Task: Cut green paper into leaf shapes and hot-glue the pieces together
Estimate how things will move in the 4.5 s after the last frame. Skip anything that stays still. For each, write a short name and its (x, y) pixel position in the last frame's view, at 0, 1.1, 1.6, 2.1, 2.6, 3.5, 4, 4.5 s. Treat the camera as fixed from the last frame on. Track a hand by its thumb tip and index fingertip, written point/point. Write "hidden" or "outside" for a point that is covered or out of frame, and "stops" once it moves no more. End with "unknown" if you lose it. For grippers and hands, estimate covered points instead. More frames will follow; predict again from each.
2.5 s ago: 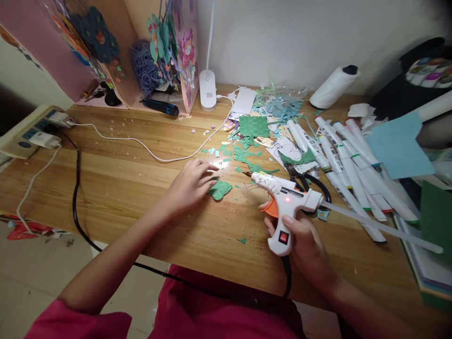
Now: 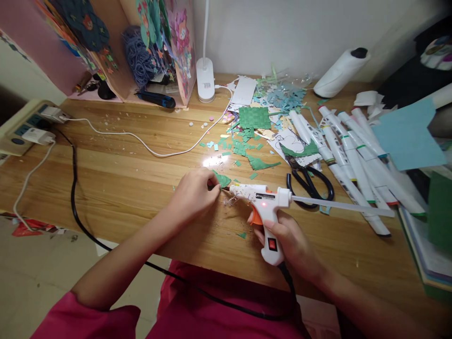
white hot glue gun: (265, 206) (263, 203) (264, 203) (266, 203) (269, 200) (276, 196) (281, 195) (284, 194)
left hand: (219, 186)/(219, 191) (219, 186)/(218, 191) (219, 187)/(219, 190) (219, 188)/(219, 190) (218, 187)/(218, 192) (225, 183)/(223, 179) (228, 182)/(230, 181) (227, 181)/(232, 181)
right hand: (259, 217)/(251, 223) (258, 214)/(258, 229) (260, 212)/(249, 220) (263, 212)/(252, 223) (265, 208)/(255, 217) (271, 205)/(262, 217) (276, 204)/(268, 220) (279, 203)/(272, 221)

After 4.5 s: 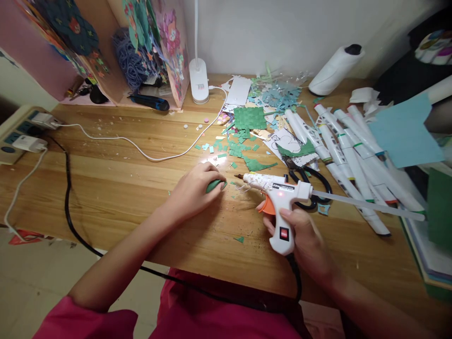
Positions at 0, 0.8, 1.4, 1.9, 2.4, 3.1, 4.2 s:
white hot glue gun: (282, 196) (282, 195) (282, 195) (178, 180) (95, 169) stops
green paper leaf cutout: (213, 186) (214, 185) (209, 172) (80, 193) (94, 199) (239, 195) (237, 201)
left hand: (222, 185)/(228, 184) (215, 183)/(209, 182) (211, 170)/(207, 175) (81, 193)/(67, 194) (85, 200)/(94, 203) (241, 197)/(231, 204) (247, 207)/(244, 208)
right hand: (276, 206)/(270, 225) (276, 205)/(262, 212) (277, 205)/(261, 210) (158, 198)/(153, 199) (121, 182)/(119, 186) (249, 204)/(252, 200) (250, 208)/(249, 206)

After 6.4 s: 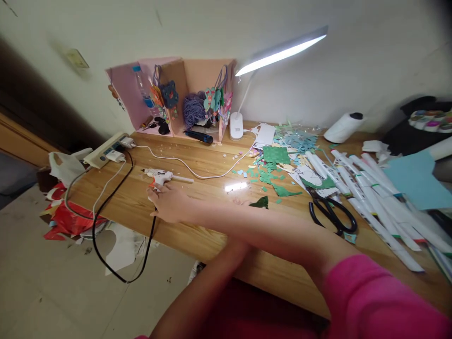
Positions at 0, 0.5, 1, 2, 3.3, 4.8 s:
green paper leaf cutout: hidden (260, 207) (261, 206) (264, 205) (269, 211) (271, 212)
right hand: (150, 213)/(147, 190) (139, 226)/(146, 190) (269, 194)/(271, 198) (297, 205)/(291, 208) (282, 219)/(281, 218) (280, 217)/(283, 218)

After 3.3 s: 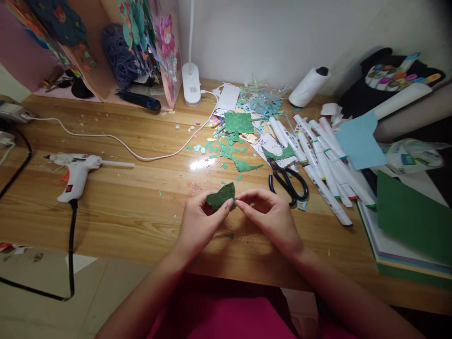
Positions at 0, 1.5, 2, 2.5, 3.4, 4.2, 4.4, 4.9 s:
green paper leaf cutout: (222, 197) (224, 198) (222, 198) (222, 197) (226, 199) (222, 193) (212, 192) (212, 203)
left hand: (235, 201)/(232, 204) (235, 201)/(233, 205) (235, 201)/(232, 205) (231, 198)/(231, 201) (237, 203)/(220, 188) (229, 199)/(218, 185) (219, 196)/(212, 184) (223, 196)/(219, 180)
right hand: (237, 203)/(236, 201) (235, 202)/(238, 201) (247, 190)/(249, 196) (258, 182)/(260, 187) (236, 205)/(237, 205) (256, 187)/(259, 190) (257, 187)/(259, 191) (248, 191)/(245, 193)

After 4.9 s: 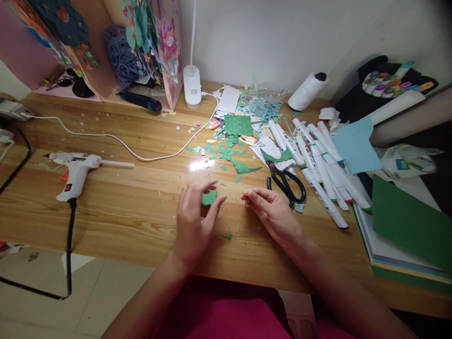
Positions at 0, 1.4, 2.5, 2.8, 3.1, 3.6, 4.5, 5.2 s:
green paper leaf cutout: (209, 198) (209, 198) (134, 134) (175, 174) (192, 185) (246, 179) (240, 188) (237, 186)
left hand: (222, 198)/(218, 181) (229, 206)/(233, 211) (125, 15)/(132, 46) (159, 1)/(162, 41) (169, 35)/(177, 68) (191, 145)/(197, 142) (246, 191)/(241, 195) (243, 186)/(240, 191)
right hand: (247, 193)/(244, 195) (237, 215)/(239, 226) (180, 190)/(189, 153) (173, 181)/(189, 138) (191, 195)/(186, 191) (247, 188)/(250, 180) (247, 183)/(248, 186) (245, 184)/(243, 183)

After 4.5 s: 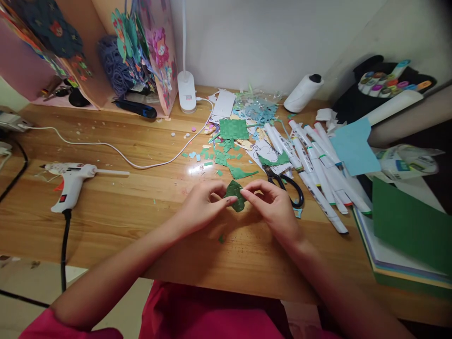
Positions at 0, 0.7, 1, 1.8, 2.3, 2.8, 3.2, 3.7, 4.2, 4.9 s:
green paper leaf cutout: (234, 196) (231, 195) (229, 196) (228, 198) (232, 197) (229, 207) stops
left hand: (240, 199)/(236, 202) (236, 195)/(234, 199) (240, 195)/(237, 200) (237, 195)/(235, 201) (237, 195)/(232, 205) (230, 188)/(233, 184) (228, 193)/(237, 187) (229, 199)/(228, 200) (229, 189)/(234, 188) (229, 197)/(231, 196)
right hand: (241, 191)/(243, 194) (240, 192)/(238, 189) (238, 195)/(237, 192) (246, 190)/(245, 191) (248, 184)/(245, 180) (245, 190)/(240, 190) (246, 192)/(237, 189) (241, 196)/(231, 192) (246, 192)/(236, 191) (241, 194)/(231, 193)

